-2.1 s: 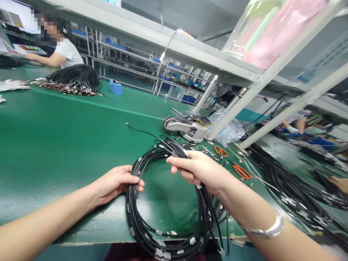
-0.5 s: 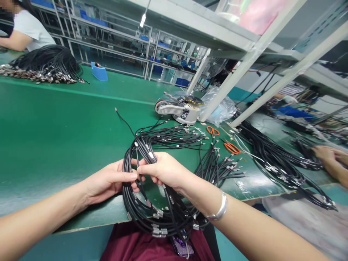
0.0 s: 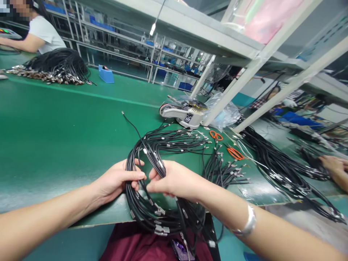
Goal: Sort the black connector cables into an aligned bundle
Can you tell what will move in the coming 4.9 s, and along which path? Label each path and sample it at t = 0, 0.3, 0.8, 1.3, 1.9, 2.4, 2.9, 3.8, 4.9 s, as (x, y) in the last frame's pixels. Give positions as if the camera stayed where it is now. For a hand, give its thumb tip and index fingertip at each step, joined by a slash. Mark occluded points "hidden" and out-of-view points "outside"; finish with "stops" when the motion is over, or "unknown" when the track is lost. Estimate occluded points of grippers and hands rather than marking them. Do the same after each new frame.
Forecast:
bundle of black connector cables: (157, 163) (150, 172) (155, 155) (151, 152) (158, 156) (155, 162) (150, 154) (147, 154) (142, 150)
left hand: (145, 175)/(144, 165) (143, 170)/(142, 165) (145, 175)/(147, 170) (149, 181)/(146, 171) (146, 182)/(144, 171) (146, 179)/(145, 168) (150, 180)/(150, 174) (149, 180)/(151, 175) (149, 183)/(150, 176)
right hand: (146, 190)/(150, 181) (146, 199)/(149, 187) (141, 167)/(143, 162) (138, 166)/(141, 162) (152, 175)/(151, 172) (152, 185)/(149, 179) (139, 168)/(139, 161) (137, 170)/(136, 161) (130, 163)/(133, 160)

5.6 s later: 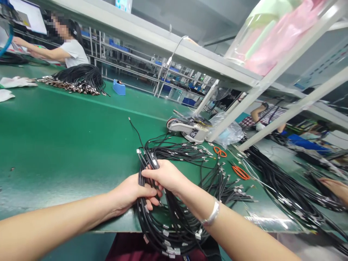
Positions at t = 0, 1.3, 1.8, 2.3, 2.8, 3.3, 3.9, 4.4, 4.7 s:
bundle of black connector cables: (153, 164) (165, 166) (161, 152) (164, 171) (174, 183) (171, 181) (174, 177) (173, 176) (168, 181)
left hand: (160, 191)/(161, 189) (161, 188)/(162, 178) (162, 192)/(157, 182) (157, 184)/(158, 178) (153, 185)/(154, 174) (153, 181)/(154, 176) (154, 180)/(152, 176) stops
right hand: (145, 174)/(149, 176) (156, 176)/(161, 181) (151, 161)/(153, 166) (160, 183)/(159, 187) (172, 205)/(168, 196) (165, 204)/(165, 196) (170, 193)/(166, 190) (167, 189)/(166, 191) (162, 204)/(164, 196)

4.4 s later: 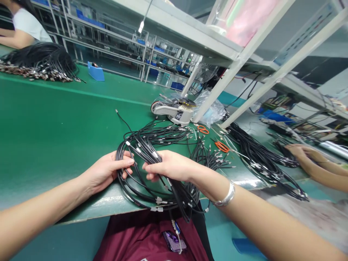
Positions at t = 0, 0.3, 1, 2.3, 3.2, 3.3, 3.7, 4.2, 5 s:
bundle of black connector cables: (153, 157) (149, 162) (178, 136) (167, 150) (164, 157) (162, 160) (162, 159) (164, 161) (158, 159)
left hand: (136, 161)/(133, 157) (135, 161)/(133, 158) (132, 166)/(137, 155) (157, 208)/(161, 208) (159, 188)/(154, 193) (153, 178)/(148, 182) (141, 162)/(138, 165) (129, 154)/(129, 155) (133, 187)/(132, 193)
right hand: (147, 169)/(147, 171) (141, 184)/(145, 177) (169, 145)/(171, 146) (162, 159)/(159, 158) (159, 177)/(155, 164) (162, 183)/(154, 169) (162, 179)/(158, 169) (160, 176)/(155, 167) (152, 171)/(152, 170)

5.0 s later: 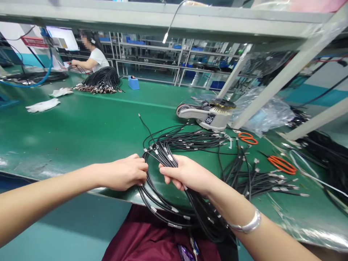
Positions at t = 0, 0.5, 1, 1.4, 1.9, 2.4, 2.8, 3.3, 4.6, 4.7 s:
bundle of black connector cables: (170, 161) (170, 162) (173, 158) (170, 160) (169, 165) (167, 165) (164, 166) (168, 163) (171, 161) (170, 161)
left hand: (143, 182)/(142, 187) (153, 158)/(153, 163) (138, 175)/(142, 176) (141, 171)/(142, 174) (150, 160)/(153, 164) (147, 167)/(153, 168) (152, 174)/(162, 177) (149, 161)/(150, 159) (176, 207)/(172, 210) (174, 202)/(173, 205)
right hand: (160, 171)/(161, 171) (160, 175)/(162, 171) (161, 166)/(170, 172) (160, 169)/(169, 172) (159, 183)/(160, 170) (160, 181)/(159, 174) (159, 186)/(154, 178) (159, 179)/(160, 172) (165, 176)/(168, 178) (165, 179)/(166, 176)

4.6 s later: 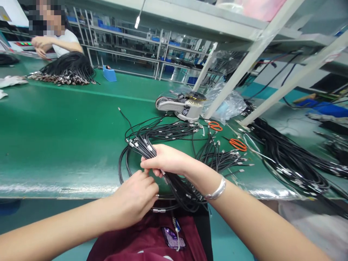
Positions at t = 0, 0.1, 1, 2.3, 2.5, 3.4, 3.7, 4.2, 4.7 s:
bundle of black connector cables: (150, 152) (149, 152) (155, 156) (157, 148) (158, 148) (156, 152) (155, 152) (149, 153) (148, 154)
left hand: (156, 194)/(154, 197) (154, 189)/(154, 192) (121, 154)/(123, 158) (125, 151)/(130, 152) (130, 145)/(129, 144) (132, 138)/(132, 142) (125, 143)/(124, 143) (121, 152)/(123, 154) (137, 192)/(143, 196)
right hand: (144, 166)/(147, 167) (145, 169)/(145, 166) (150, 174)/(151, 168) (143, 155)/(151, 167) (144, 155)/(153, 167) (143, 161)/(149, 165) (144, 159)/(148, 162) (139, 160)/(141, 165) (140, 162)/(142, 167)

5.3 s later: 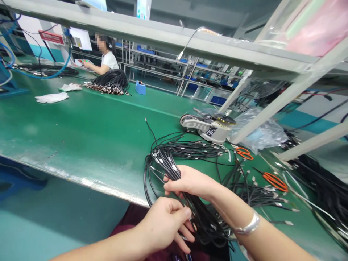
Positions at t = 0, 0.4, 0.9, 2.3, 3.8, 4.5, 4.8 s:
bundle of black connector cables: (172, 172) (192, 165) (183, 168) (182, 170) (178, 174) (178, 182) (182, 181)
left hand: (199, 208)/(194, 227) (157, 200)/(161, 201) (188, 179)/(189, 177) (176, 196)/(184, 189) (166, 218)/(171, 218) (169, 196)/(168, 191) (168, 188)/(168, 184)
right hand: (166, 187)/(166, 183) (184, 171)/(178, 169) (174, 178)/(172, 176) (177, 182)/(175, 178) (173, 190)/(171, 183) (171, 207)/(173, 195) (181, 205)/(174, 192)

